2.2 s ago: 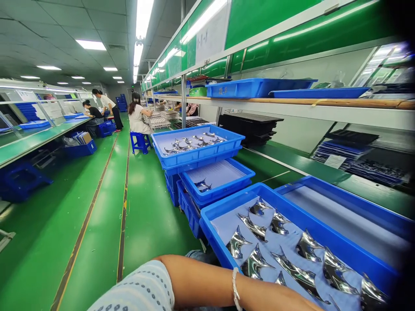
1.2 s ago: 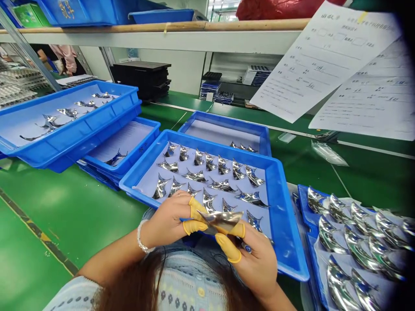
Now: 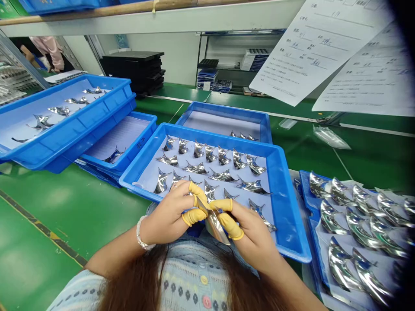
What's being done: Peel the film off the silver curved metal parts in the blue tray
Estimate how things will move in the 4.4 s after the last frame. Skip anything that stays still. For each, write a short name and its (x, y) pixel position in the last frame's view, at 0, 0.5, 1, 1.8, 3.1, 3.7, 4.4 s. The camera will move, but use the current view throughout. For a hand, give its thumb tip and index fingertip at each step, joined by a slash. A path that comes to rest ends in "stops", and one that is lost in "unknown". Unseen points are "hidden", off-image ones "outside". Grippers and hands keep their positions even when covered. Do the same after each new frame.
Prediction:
silver curved metal part: (215, 223) (215, 226) (215, 228) (214, 223) (202, 203) (209, 197) (206, 191)
left hand: (208, 217)/(207, 217) (209, 219)/(210, 218) (209, 220)/(211, 218) (208, 213)/(209, 213) (197, 179)/(198, 190) (194, 175)/(200, 187) (203, 191)/(200, 192)
right hand: (222, 218)/(209, 216) (235, 262)/(222, 232) (223, 257)/(231, 233) (224, 253)/(223, 235) (220, 221)/(210, 225) (223, 217)/(219, 222) (219, 207)/(214, 215)

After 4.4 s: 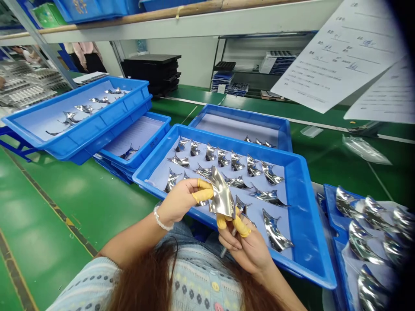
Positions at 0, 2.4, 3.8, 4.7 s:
silver curved metal part: (221, 195) (158, 175) stops
silver curved metal part: (268, 196) (268, 196) (242, 225) (228, 201)
left hand: (217, 195)/(213, 196) (208, 204)/(210, 199) (228, 210)/(233, 205) (221, 207)/(219, 207)
right hand: (232, 213)/(226, 220) (264, 210)/(266, 205) (256, 204)/(253, 202) (232, 223)/(224, 223)

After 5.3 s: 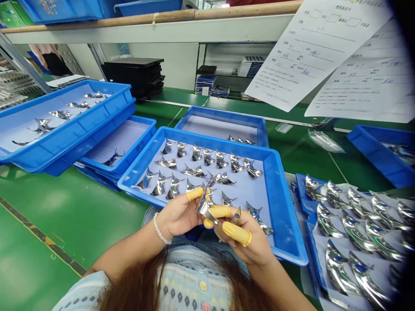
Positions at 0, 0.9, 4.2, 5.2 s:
silver curved metal part: (207, 206) (211, 197) (251, 192) (251, 192)
silver curved metal part: (223, 179) (223, 179) (195, 214) (204, 210)
left hand: (202, 190)/(210, 200) (204, 197)/(205, 193) (203, 221)/(208, 218) (203, 200)/(199, 208)
right hand: (223, 225)/(212, 220) (219, 217)/(216, 222) unknown

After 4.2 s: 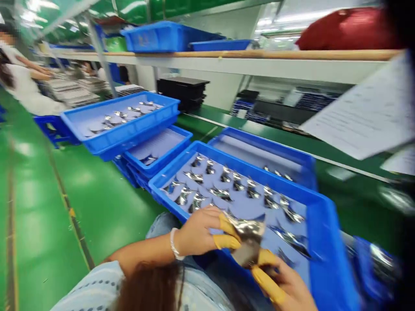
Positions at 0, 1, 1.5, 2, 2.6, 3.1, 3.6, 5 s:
silver curved metal part: (246, 238) (248, 238) (250, 236) (254, 231) (249, 233) (260, 211) (251, 209) (257, 209)
silver curved metal part: (221, 194) (221, 194) (221, 194) (221, 194) (221, 194) (221, 194) (221, 194) (234, 222)
left hand: (244, 248)/(244, 247) (242, 225)/(232, 232) (242, 224)/(233, 232) (242, 229)/(244, 223) (241, 233)/(234, 231) (229, 216)/(232, 213) (228, 217)/(232, 215) (233, 228)/(230, 226)

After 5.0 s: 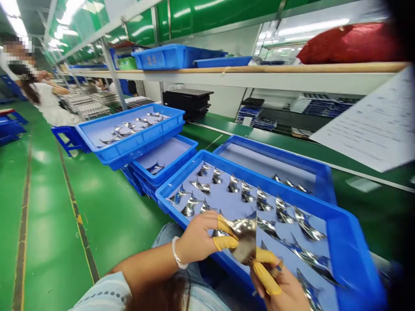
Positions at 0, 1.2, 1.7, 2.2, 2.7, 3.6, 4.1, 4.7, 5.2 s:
silver curved metal part: (243, 238) (244, 248) (252, 246) (249, 242) (245, 234) (216, 198) hidden hidden (230, 202)
silver curved metal part: (201, 186) (201, 186) (201, 186) (201, 186) (201, 186) (201, 186) (200, 186) (238, 227) (258, 256)
left hand: (242, 246)/(238, 242) (242, 232)/(234, 238) (241, 230)/(234, 240) (241, 241)/(237, 239) (233, 227)/(235, 226) (233, 242)/(239, 235) unknown
right hand: (254, 261)/(251, 266) (262, 291)/(241, 280) (269, 278)/(257, 279) (257, 269)/(252, 273) (260, 250)/(257, 251) (222, 198)/(219, 198) (213, 195)/(209, 196) (253, 259)/(249, 262) (248, 268)/(248, 276)

